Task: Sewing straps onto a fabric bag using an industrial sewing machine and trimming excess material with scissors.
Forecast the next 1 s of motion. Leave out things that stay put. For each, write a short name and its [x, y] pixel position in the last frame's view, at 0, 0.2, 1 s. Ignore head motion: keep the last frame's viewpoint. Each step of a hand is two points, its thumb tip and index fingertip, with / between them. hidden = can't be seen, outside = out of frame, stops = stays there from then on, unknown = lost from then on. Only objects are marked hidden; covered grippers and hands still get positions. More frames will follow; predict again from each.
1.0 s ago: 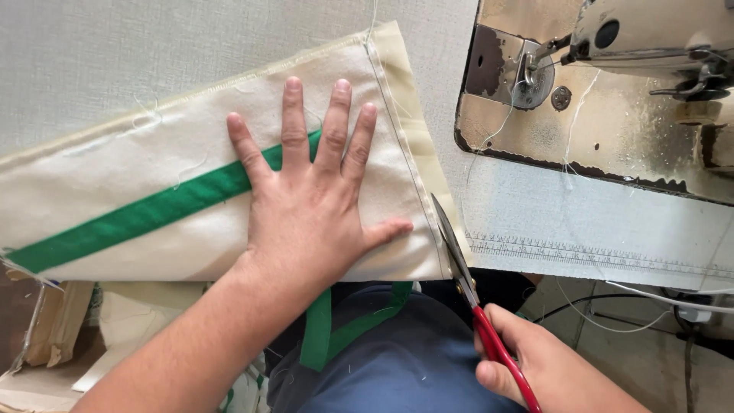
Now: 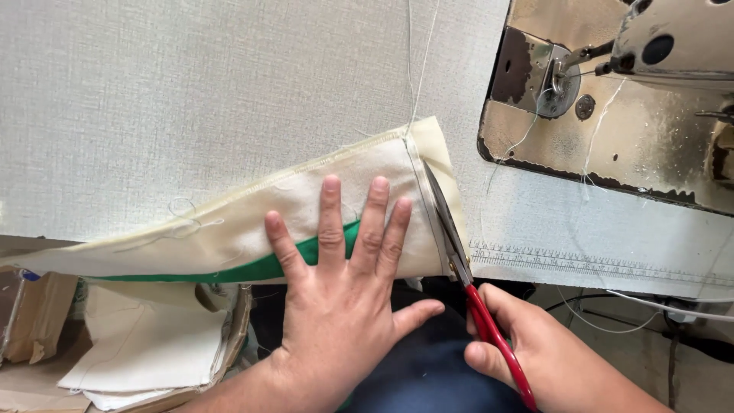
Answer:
cream fabric bag with green straps: [292, 247] [292, 245] [209, 196]
red-handled scissors: [468, 285] [468, 283] [517, 232]
left hand: [445, 311]/[409, 197] [448, 318]/[410, 201] [378, 240]/[335, 130]
right hand: [467, 352]/[467, 332] [465, 345]/[479, 344] [519, 296]/[532, 298]

